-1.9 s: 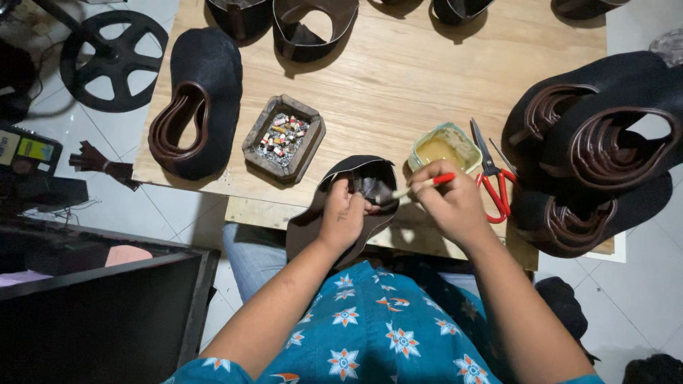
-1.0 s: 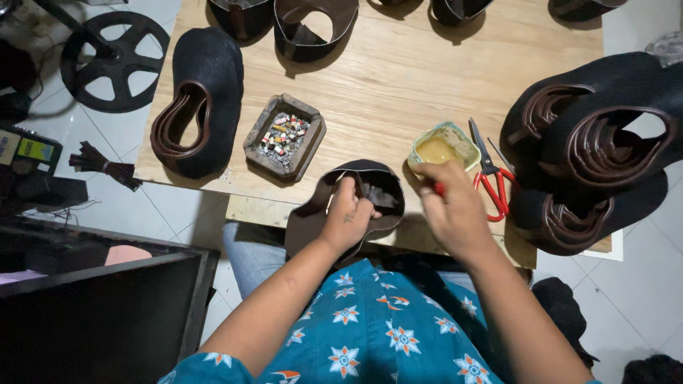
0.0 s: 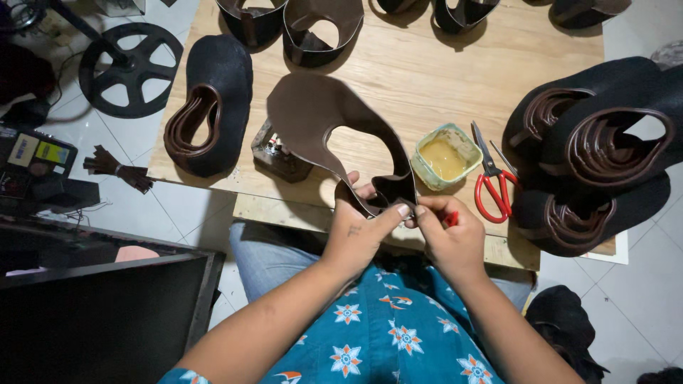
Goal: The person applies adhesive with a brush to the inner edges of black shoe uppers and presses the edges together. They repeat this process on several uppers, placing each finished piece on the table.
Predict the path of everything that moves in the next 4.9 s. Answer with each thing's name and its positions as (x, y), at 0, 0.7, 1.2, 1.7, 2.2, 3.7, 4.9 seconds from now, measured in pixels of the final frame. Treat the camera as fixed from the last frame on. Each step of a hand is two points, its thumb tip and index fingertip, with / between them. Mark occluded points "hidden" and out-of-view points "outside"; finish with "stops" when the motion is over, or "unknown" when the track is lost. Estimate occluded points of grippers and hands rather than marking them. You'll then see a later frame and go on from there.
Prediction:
glue brush with red-tipped handle: (444, 219) (456, 154) (416, 185) (386, 188) (376, 192) (464, 140) (392, 200)
black shoe upper with brown lining: (341, 144) (357, 128) (338, 130) (368, 132) (331, 140) (387, 142) (391, 139)
left hand: (398, 212)/(357, 176) (361, 181)/(351, 162) (350, 176)/(346, 164) (354, 179)/(352, 165) (343, 184)/(337, 174) (358, 180)/(341, 171) (360, 177)/(346, 168)
right hand: (420, 209)/(417, 202) (448, 155)/(455, 147) (420, 189)/(419, 182) (388, 188)/(389, 185) (373, 196)/(372, 191) (459, 137)/(463, 133) (389, 202)/(393, 197)

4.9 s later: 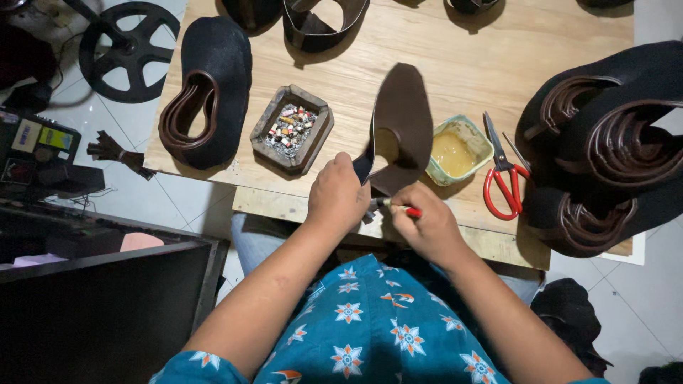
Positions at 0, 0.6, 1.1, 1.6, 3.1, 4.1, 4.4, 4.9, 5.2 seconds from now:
glue brush with red-tipped handle: (399, 208) (394, 218) (388, 209) (383, 216) (379, 200) (380, 208) (399, 220) (385, 208) (381, 179)
black shoe upper with brown lining: (399, 137) (393, 136) (377, 142) (363, 143) (295, 188) (300, 199) (301, 202) (306, 189) (316, 167)
left hand: (364, 179)/(347, 169) (361, 179)/(340, 170) (351, 186)/(335, 179) (341, 194)/(334, 189) (362, 193)/(343, 183) (348, 187)/(340, 200) (347, 190)/(346, 196) (356, 175)/(349, 185) (361, 163)/(360, 180)
right hand: (396, 211)/(400, 204) (389, 219)/(394, 211) (386, 212)/(389, 209) (380, 221)/(380, 213) (378, 208)/(373, 194) (382, 216)/(382, 206) (397, 224)/(399, 215) (384, 216)/(386, 206) (391, 207)/(382, 195)

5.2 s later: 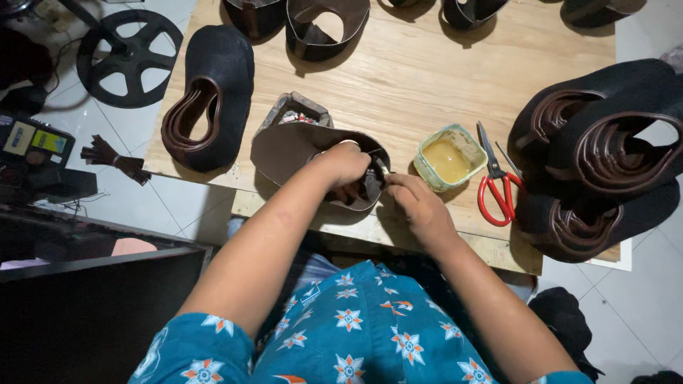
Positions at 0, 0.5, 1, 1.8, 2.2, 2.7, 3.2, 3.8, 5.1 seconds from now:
glue brush with red-tipped handle: (387, 174) (380, 174) (406, 196) hidden hidden (621, 18) (610, 4) outside (485, 224)
black shoe upper with brown lining: (318, 164) (318, 163) (318, 167) (326, 187) (349, 197) (515, 23) outside (556, 18) (556, 18)
black shoe upper with brown lining: (210, 97) (210, 97) (210, 97) (210, 97) (210, 97) (210, 97) (210, 97) (210, 97) (266, 127)
left hand: (365, 160)/(364, 177) (365, 157)/(363, 179) (368, 157)/(362, 175) (382, 196)/(386, 192) (390, 200)/(388, 196) (354, 183)/(352, 183) (369, 190)/(360, 183) (364, 202)/(354, 196) (235, 168)/(240, 173)
right hand: (397, 203)/(389, 190) (387, 200)/(384, 184) (403, 201)/(405, 192) (397, 185)/(397, 160) (400, 189)/(401, 175) (571, 15)/outside outside outside (516, 213)/(494, 215)

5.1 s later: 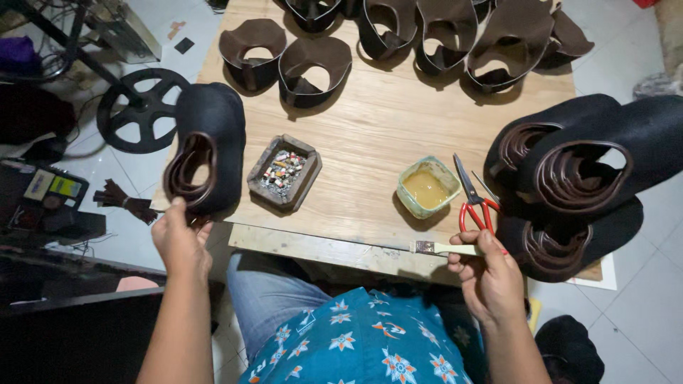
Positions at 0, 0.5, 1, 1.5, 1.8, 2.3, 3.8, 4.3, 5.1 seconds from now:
glue brush with red-tipped handle: (457, 249) (464, 240) (416, 256) (356, 259) (382, 229) (421, 237) (404, 262) (407, 260) (350, 241)
black shoe upper with brown lining: (206, 149) (173, 141) (156, 254) (295, 284) (252, 187) (223, 125) (241, 119) (220, 99) (284, 247)
left hand: (175, 195)/(185, 201) (167, 220)/(164, 198) (208, 220)/(215, 201) (276, 269)/(304, 259) (231, 235)/(250, 218) (171, 154)/(203, 159) (259, 155)/(200, 146) (208, 153)/(184, 152) (298, 243)/(310, 228)
right hand: (489, 234)/(466, 238) (500, 224)/(474, 230) (395, 261)/(391, 242) (349, 265)/(332, 257) (361, 236)/(350, 224) (403, 235)/(395, 228) (382, 263)/(380, 253) (384, 263)/(382, 252) (325, 250)/(345, 247)

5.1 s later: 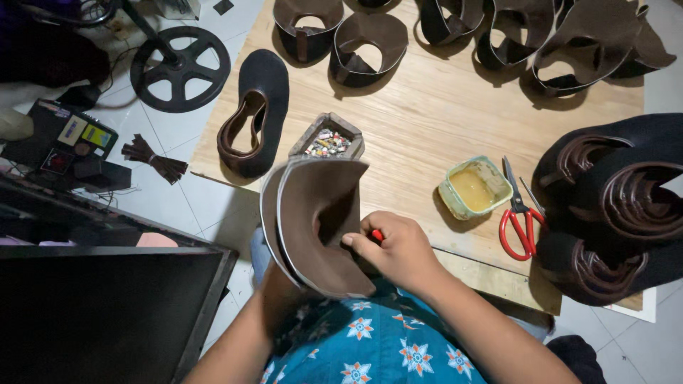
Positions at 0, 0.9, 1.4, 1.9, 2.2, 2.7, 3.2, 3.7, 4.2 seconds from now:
glue brush with red-tipped handle: (375, 234) (369, 159) (382, 239) (468, 244) (445, 226) (426, 233) (453, 199) (484, 196) (466, 213)
black shoe upper with brown lining: (305, 230) (222, 228) (272, 237) (379, 252) (358, 234) (351, 236) (365, 234) (367, 228) (367, 225)
black shoe upper with brown lining: (324, 226) (326, 72) (292, 99) stops
left hand: (319, 228)/(333, 214) (266, 256)/(272, 249) (316, 234)/(331, 231) (242, 219)/(245, 217) (404, 228)/(404, 224) (398, 211)/(399, 220) (389, 202)/(391, 203) (390, 202)/(383, 196) (386, 202)/(383, 194)
right hand: (348, 239)/(368, 239) (341, 133)/(348, 138) (360, 251)/(363, 244) (448, 236)/(450, 238) (429, 221)/(427, 220) (407, 233)/(414, 218) (440, 189)/(443, 182) (471, 196)/(479, 190) (472, 220)/(470, 210)

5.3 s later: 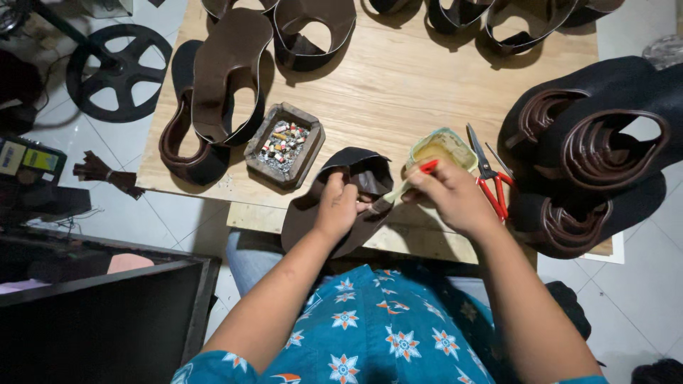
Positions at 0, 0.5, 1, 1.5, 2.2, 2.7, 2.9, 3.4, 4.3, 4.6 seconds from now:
glue brush with red-tipped handle: (403, 187) (466, 153) (462, 173) (400, 178) (371, 163) (389, 167) (374, 170) (355, 174) (376, 177) (371, 184)
left hand: (355, 183)/(355, 168) (364, 168)/(350, 173) (358, 183)/(359, 173) (353, 176)/(350, 171) (359, 185)/(356, 168) (354, 175)/(347, 166) (356, 180)/(347, 165) (356, 186)/(354, 168) stops
right hand: (413, 176)/(409, 181) (468, 152)/(473, 149) (469, 175)/(472, 166) (409, 187)/(409, 175) (375, 165)/(377, 156) (395, 170)/(398, 163) (374, 175)/(376, 163) (370, 186)/(369, 175) (385, 186)/(386, 176) (380, 191)/(384, 181)

